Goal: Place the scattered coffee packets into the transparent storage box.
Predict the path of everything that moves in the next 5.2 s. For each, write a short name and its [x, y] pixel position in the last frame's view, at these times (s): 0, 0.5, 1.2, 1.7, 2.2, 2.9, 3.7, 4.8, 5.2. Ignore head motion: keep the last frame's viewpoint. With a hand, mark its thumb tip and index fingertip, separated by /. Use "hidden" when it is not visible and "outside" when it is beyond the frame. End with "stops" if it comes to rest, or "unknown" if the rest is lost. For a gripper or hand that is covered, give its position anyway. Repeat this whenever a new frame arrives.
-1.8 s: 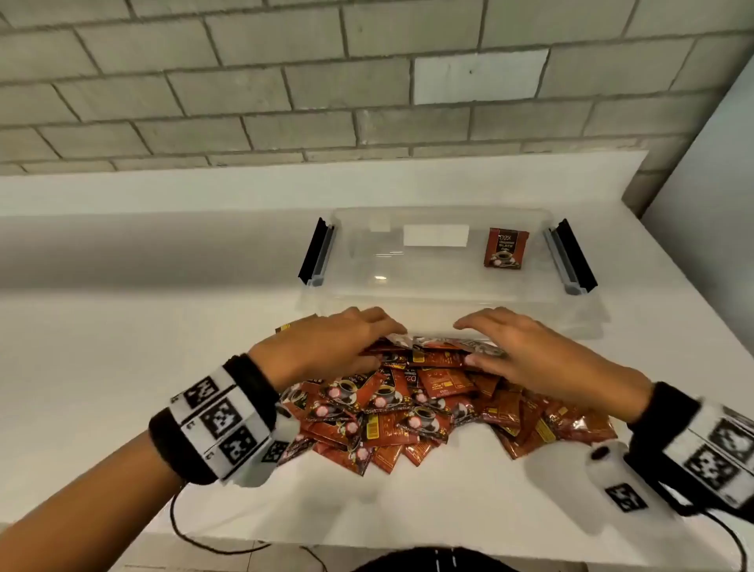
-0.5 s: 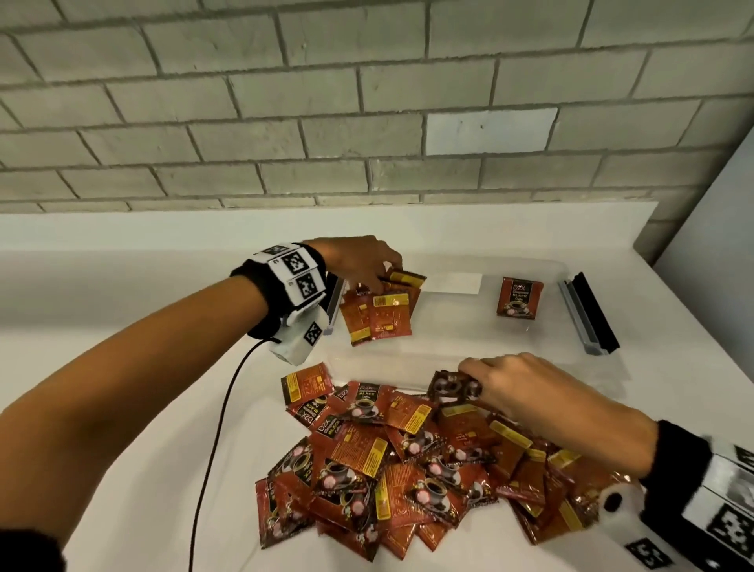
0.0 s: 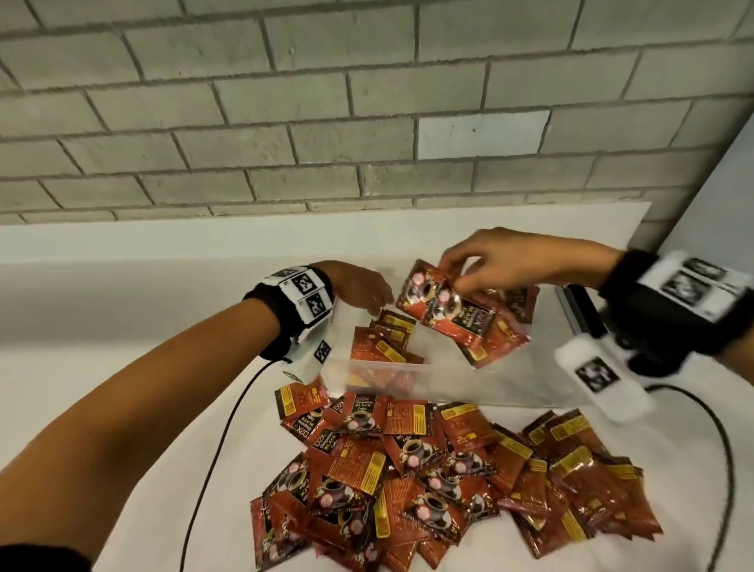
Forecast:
bunch of red coffee packets: [459, 313] [386, 343] [389, 360] hidden hidden hidden hidden hidden hidden
bunch of red coffee packets: hidden hidden hidden [382, 379] [376, 287] [392, 363] hidden hidden hidden
bunch of red coffee packets: hidden hidden hidden hidden hidden hidden [533, 454] [410, 311] [383, 317]
bunch of red coffee packets: hidden hidden hidden hidden hidden hidden [334, 406] [310, 398] [300, 387]
left hand: [378, 311]/[388, 304] [329, 418]/[344, 385] [342, 499]/[383, 410] [357, 380]/[369, 377] [365, 274]/[377, 254] [360, 299]/[379, 274] [356, 421]/[303, 380] [323, 413]/[326, 395] [302, 394]/[310, 373]
right hand: [449, 287]/[436, 285] [388, 330]/[382, 331] [426, 318]/[415, 318] [543, 534]/[508, 442] [541, 544]/[493, 446] [538, 477]/[556, 401] [510, 476]/[519, 463] [411, 307]/[413, 309] [389, 300]/[402, 300]

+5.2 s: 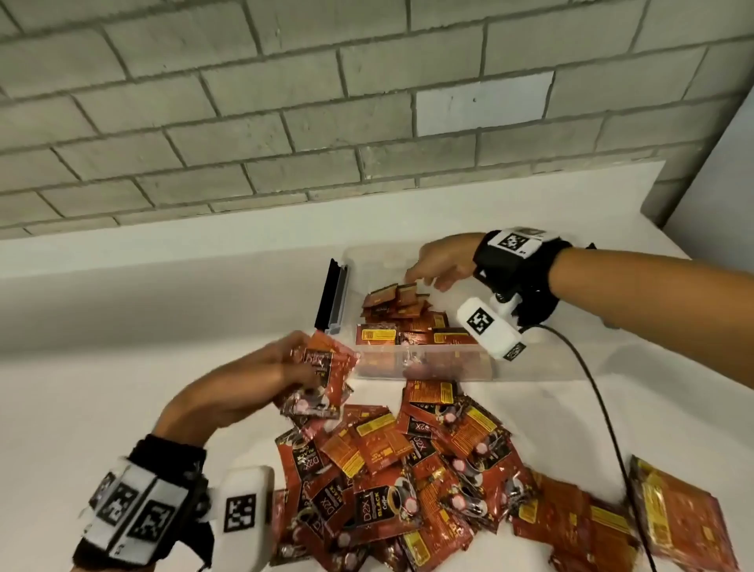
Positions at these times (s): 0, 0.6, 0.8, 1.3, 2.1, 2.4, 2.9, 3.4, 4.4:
bunch of red coffee packets: [318, 377] [395, 299] [394, 306] [396, 308] [396, 308] [396, 308] [396, 308] hidden hidden
bunch of red coffee packets: [681, 517] [681, 517] [681, 517] [636, 518] [577, 458] [564, 461] [518, 291] [398, 324] hidden
bunch of red coffee packets: hidden hidden hidden hidden [321, 475] [312, 453] [321, 462] [285, 436] [403, 313]
left hand: [321, 384]/[326, 362] [387, 305]/[407, 282] [380, 297]/[395, 275] [366, 350]/[358, 352] [341, 512]/[310, 462] [324, 484]/[321, 429] [346, 481]/[342, 432] [289, 452]/[287, 392] [392, 301]/[425, 298]
right hand: [400, 284]/[412, 283] [625, 465]/[601, 439] [648, 556]/[605, 435] outside/[553, 480] [553, 495]/[544, 421] [563, 503]/[540, 424] [532, 319]/[500, 271] [391, 327]/[389, 309] [572, 491]/[581, 500]

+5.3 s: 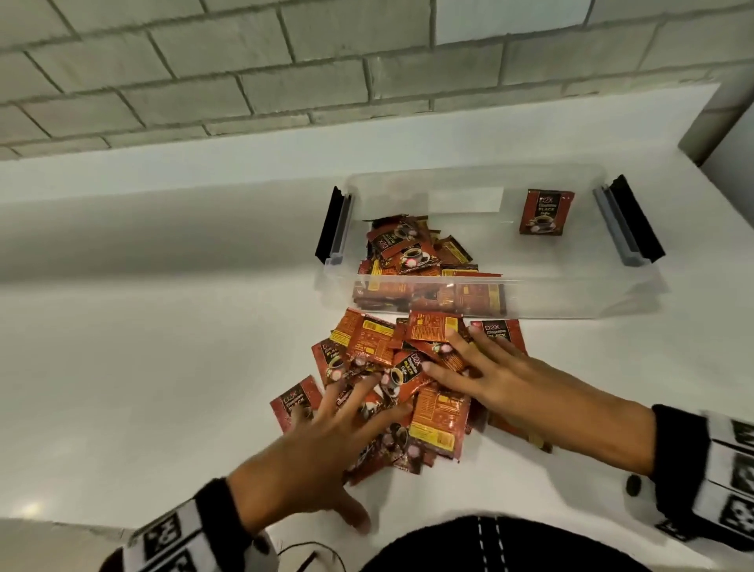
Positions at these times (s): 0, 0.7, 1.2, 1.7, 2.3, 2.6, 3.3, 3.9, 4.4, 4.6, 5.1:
bunch of red coffee packets: hidden [516, 325] [436, 204] [398, 222] hidden hidden hidden hidden hidden hidden hidden
bunch of red coffee packets: hidden [361, 328] [323, 307] [329, 282] [393, 232] [393, 240] [387, 241] [387, 241] [387, 241] [387, 241] hidden
bunch of red coffee packets: hidden hidden hidden hidden hidden [430, 420] [425, 427] [484, 327] [471, 225] [466, 239] [481, 248]
bunch of red coffee packets: hidden hidden hidden hidden hidden [373, 336] [380, 339] [376, 323] [353, 303] [345, 291] [410, 207]
left hand: [376, 529]/[414, 400] [367, 364]/[385, 339] [313, 303]/[333, 263] [323, 272]/[347, 236] [383, 226]/[404, 214] [380, 232]/[414, 208] [374, 376]/[399, 315] [365, 340]/[387, 299] [346, 313]/[366, 278] [339, 294]/[348, 271] [392, 216]/[394, 188]
right hand: [478, 401]/[420, 356] [514, 314]/[493, 292] [453, 189]/[445, 188] [403, 207]/[407, 222] [506, 155]/[495, 166] [565, 248]/[552, 256] [478, 502]/[449, 421] [494, 344]/[465, 310] [477, 228]/[472, 231] [468, 237]/[466, 245] [434, 152]/[407, 160]

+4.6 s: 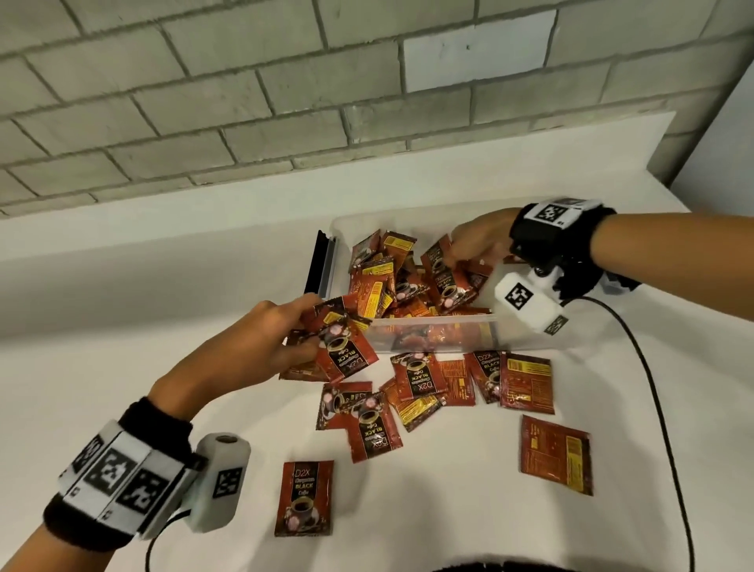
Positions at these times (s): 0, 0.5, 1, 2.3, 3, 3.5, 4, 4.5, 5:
bunch of red coffee packets: [451, 274] [462, 293] hidden hidden hidden hidden hidden hidden hidden
bunch of red coffee packets: [332, 340] [388, 259] [465, 247] [454, 284] hidden hidden hidden hidden hidden
bunch of red coffee packets: hidden hidden hidden [304, 511] [403, 363] [396, 268] [376, 283] stops
bunch of red coffee packets: hidden hidden hidden [552, 449] [529, 400] [525, 349] [499, 358] [497, 405] [517, 424]
bunch of red coffee packets: hidden [417, 391] [417, 391] [417, 391] [417, 391] [417, 391] [417, 391] [423, 398] [414, 409]
left hand: [327, 343]/[334, 319] [372, 266]/[373, 240] [389, 295]/[378, 302] [305, 514]/[322, 467] [408, 361]/[409, 336] [395, 260]/[393, 248] [378, 250]/[381, 226] [419, 405]/[448, 367] [422, 413]/[413, 359]
right hand: [453, 272]/[452, 279] [407, 206]/[385, 210] [464, 246]/[457, 237] [539, 490]/[535, 421] [518, 413]/[528, 370] [512, 332]/[499, 345] [474, 336]/[474, 354] [482, 396]/[473, 378] [493, 432]/[501, 386]

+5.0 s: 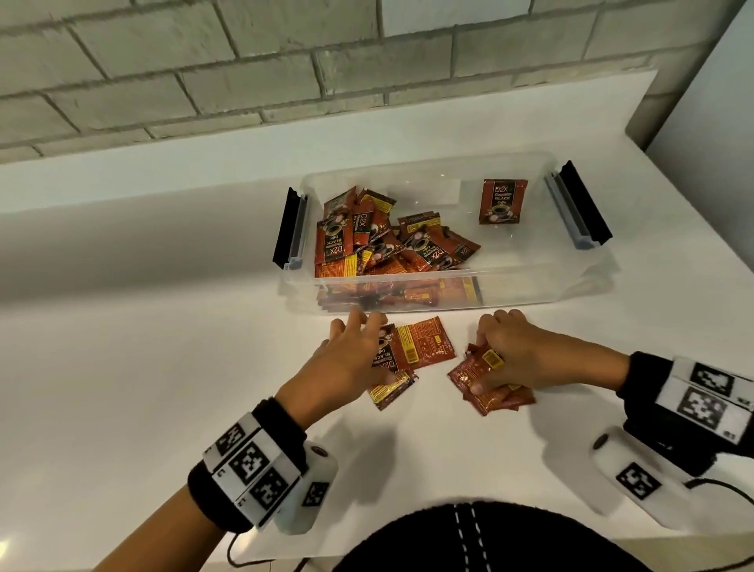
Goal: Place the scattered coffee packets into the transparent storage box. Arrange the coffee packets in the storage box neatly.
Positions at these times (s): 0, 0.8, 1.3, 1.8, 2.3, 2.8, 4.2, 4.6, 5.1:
bunch of red coffee packets: [489, 380] [441, 371] [478, 342] [430, 241] [417, 243] hidden hidden hidden hidden
bunch of red coffee packets: [389, 368] [380, 420] [381, 403] [357, 226] [347, 232] hidden hidden hidden hidden
fanned bunch of red coffee packets: hidden hidden hidden hidden hidden hidden [343, 219] [319, 185] [353, 188]
red coffee packet: hidden hidden hidden hidden hidden hidden hidden [327, 145] [355, 136]
left hand: [396, 371]/[389, 320] [388, 441]/[381, 375] [389, 406]/[391, 373] [363, 207]/[354, 199] [345, 197]/[351, 179] [386, 271]/[382, 202] [331, 205]/[333, 184] [302, 163]/[277, 125] [361, 174]/[368, 167]
right hand: [465, 387]/[474, 344] [421, 378]/[419, 340] [444, 336]/[435, 303] [418, 227]/[417, 228] [421, 210]/[434, 193] [439, 232]/[454, 245] [427, 203]/[437, 235] [398, 171]/[410, 187] [361, 161]/[354, 154]

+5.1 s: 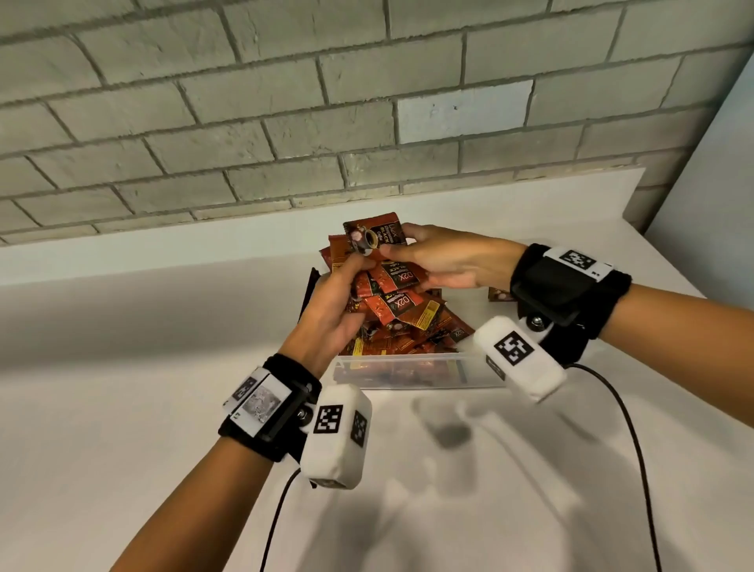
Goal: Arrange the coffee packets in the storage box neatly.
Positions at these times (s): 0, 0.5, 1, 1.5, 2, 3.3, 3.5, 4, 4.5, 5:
fanned bunch of red coffee packets: [371, 274] [351, 279] [368, 275] [392, 279] [396, 283] [393, 272] [385, 272] [390, 269] [395, 272] [394, 285]
red coffee packet: [375, 235] [404, 220] [427, 253] [508, 276] [512, 283] [513, 291] [514, 293] [514, 293] [514, 293] hidden
red coffee packet: hidden hidden hidden hidden hidden [425, 298] [445, 269] [438, 260] [445, 250] [511, 291]
left hand: [379, 263]/[385, 255] [375, 275]/[370, 259] [396, 267]/[394, 255] [419, 284]/[405, 262] [424, 286]/[412, 266] [428, 273]/[426, 260] [416, 271]/[412, 261] [427, 291]/[420, 265] [436, 290]/[429, 265] [411, 277]/[420, 282]
right hand: [380, 252]/[373, 244] [403, 233]/[401, 227] [418, 266]/[416, 264] [513, 283]/[488, 259] [522, 274]/[512, 264] [429, 297]/[433, 293] [451, 278]/[439, 260] [445, 264]/[452, 256] [446, 251]/[450, 245] [508, 291]/[510, 275]

